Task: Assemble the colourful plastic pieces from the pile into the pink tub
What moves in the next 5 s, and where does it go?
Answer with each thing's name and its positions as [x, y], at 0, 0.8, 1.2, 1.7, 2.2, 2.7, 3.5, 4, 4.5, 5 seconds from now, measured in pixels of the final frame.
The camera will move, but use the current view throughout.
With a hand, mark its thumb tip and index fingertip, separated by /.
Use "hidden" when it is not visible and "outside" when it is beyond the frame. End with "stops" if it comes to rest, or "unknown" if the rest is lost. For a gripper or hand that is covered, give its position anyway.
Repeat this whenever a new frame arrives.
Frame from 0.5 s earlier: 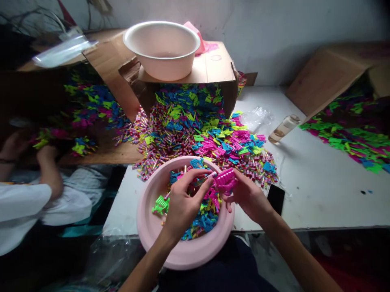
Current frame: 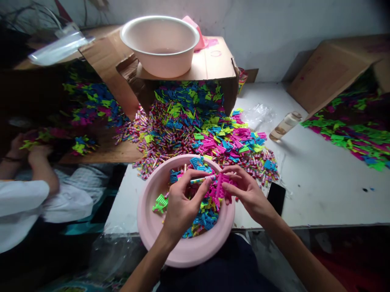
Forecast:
magenta plastic toy piece: [221, 186] [222, 182] [215, 193] [215, 185] [219, 182] [216, 192] hidden hidden hidden hidden
yellow plastic toy piece: hidden hidden hidden hidden hidden hidden [213, 150] [224, 183] [222, 186] [219, 181]
small striped plastic peg: [211, 178] [212, 181] [211, 181] [203, 174] [212, 179] [209, 189] hidden hidden hidden hidden
left hand: [212, 181]/[210, 179] [212, 190]/[215, 181] [209, 188]/[211, 180] [204, 183]/[204, 174] [211, 188]/[215, 180] [207, 192]/[210, 187] [183, 183]/[179, 179] [210, 178]/[210, 173] [209, 181]/[208, 177] [205, 179]/[206, 175]
right hand: [224, 185]/[222, 173] [224, 185]/[223, 179] [221, 182]/[213, 180] [217, 182]/[214, 179] [220, 186]/[217, 180] [218, 195]/[213, 192] [212, 150]/[215, 151] [230, 168]/[225, 170] [224, 185]/[216, 175] [219, 182]/[218, 178]

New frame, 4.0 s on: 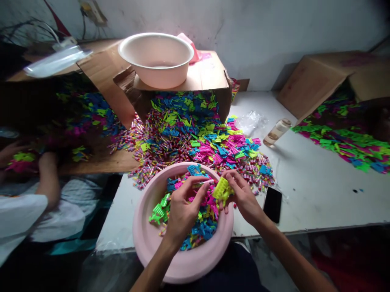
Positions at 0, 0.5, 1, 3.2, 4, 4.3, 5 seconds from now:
blue plastic toy piece: hidden hidden hidden [215, 154] [223, 151] [228, 154] [224, 160]
left hand: [208, 186]/[208, 181] [208, 190]/[206, 185] [204, 187]/[205, 184] [183, 137]/[181, 134] unknown
right hand: [227, 176]/[222, 178] [222, 193]/[214, 183] [217, 190]/[216, 185] [214, 156]/[212, 151] [217, 148]/[217, 148] [221, 152]/[220, 151] [216, 157]/[215, 157]

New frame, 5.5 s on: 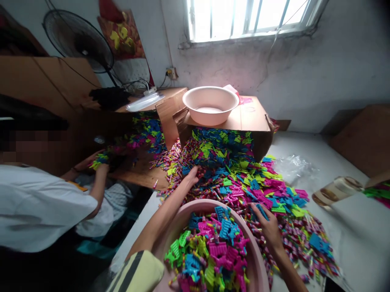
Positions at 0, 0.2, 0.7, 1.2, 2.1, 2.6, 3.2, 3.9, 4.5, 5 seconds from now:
blue plastic toy piece: [262, 212] [257, 209] [254, 210] [263, 231] [268, 245] [274, 260] hidden hidden hidden hidden
magenta plastic toy piece: hidden hidden hidden hidden hidden hidden [245, 197] [258, 226] [266, 253] [262, 255]
right hand: [253, 207]/[250, 203] [252, 203]/[246, 200] [259, 203]/[249, 204] [270, 222]/[253, 222] [265, 248]/[263, 242] [270, 264]/[265, 259] [249, 204]/[241, 198] [261, 218]/[254, 218] [264, 257]/[258, 254] [263, 263]/[263, 266]

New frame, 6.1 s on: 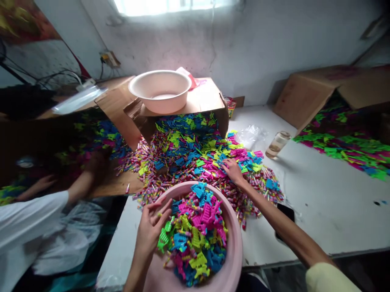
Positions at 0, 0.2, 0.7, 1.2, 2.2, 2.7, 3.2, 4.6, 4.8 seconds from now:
pink plastic tub: [190, 242] [190, 242] [190, 242] [190, 242] [190, 242] [190, 242] [186, 259] [189, 257] [189, 257]
blue plastic toy piece: [222, 165] [221, 167] [222, 191] [218, 202] [216, 217] hidden hidden hidden hidden
left hand: [169, 210]/[162, 207] [178, 206]/[174, 214] [205, 198]/[196, 204] [206, 208]/[203, 205] [207, 213]/[202, 216] [201, 211]/[199, 198] [176, 253]/[175, 223] [174, 166]/[175, 168] [178, 163]/[180, 167]
right hand: [220, 163]/[222, 163] [222, 166]/[222, 165] [220, 196]/[221, 187] [214, 211]/[215, 205] [214, 221]/[211, 217] [210, 196]/[205, 190] [199, 247]/[197, 223] unknown

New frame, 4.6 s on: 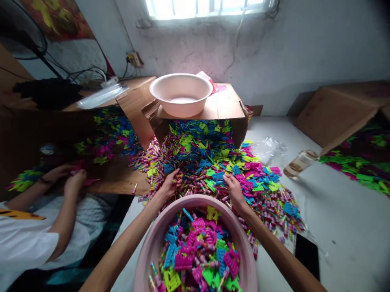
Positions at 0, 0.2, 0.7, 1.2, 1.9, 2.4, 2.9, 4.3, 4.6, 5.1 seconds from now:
blue plastic toy piece: hidden [222, 185] [228, 203] [237, 218] [235, 238] hidden hidden hidden hidden hidden
left hand: [185, 172]/[186, 174] [190, 171]/[192, 175] [218, 192]/[216, 192] [226, 220]/[223, 212] [225, 238]/[224, 237] [180, 219]/[177, 217] [199, 222]/[199, 226] [233, 256]/[230, 253] [230, 259]/[233, 250] [232, 267]/[238, 259]

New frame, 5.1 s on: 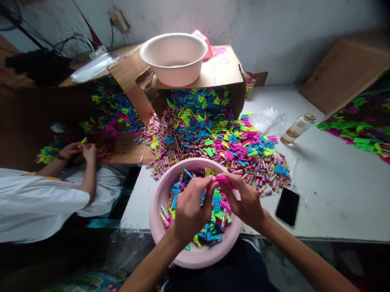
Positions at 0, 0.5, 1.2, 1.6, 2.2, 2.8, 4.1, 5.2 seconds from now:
magenta plastic toy piece: [223, 181] [219, 190] [223, 184] [222, 183] [221, 187] [221, 186] [220, 193] hidden
left hand: [214, 189]/[217, 182] [213, 197]/[215, 193] [213, 186]/[213, 182] [212, 188]/[212, 183] [213, 194]/[216, 187] [214, 192]/[217, 187] [219, 203]/[212, 187] [198, 175]/[202, 170]
right hand: [223, 188]/[217, 179] [227, 198]/[215, 192] [221, 189]/[219, 183] [220, 187]/[220, 183] [221, 193]/[218, 190] [220, 191]/[218, 188] [213, 176]/[215, 185] [194, 190]/[191, 191]

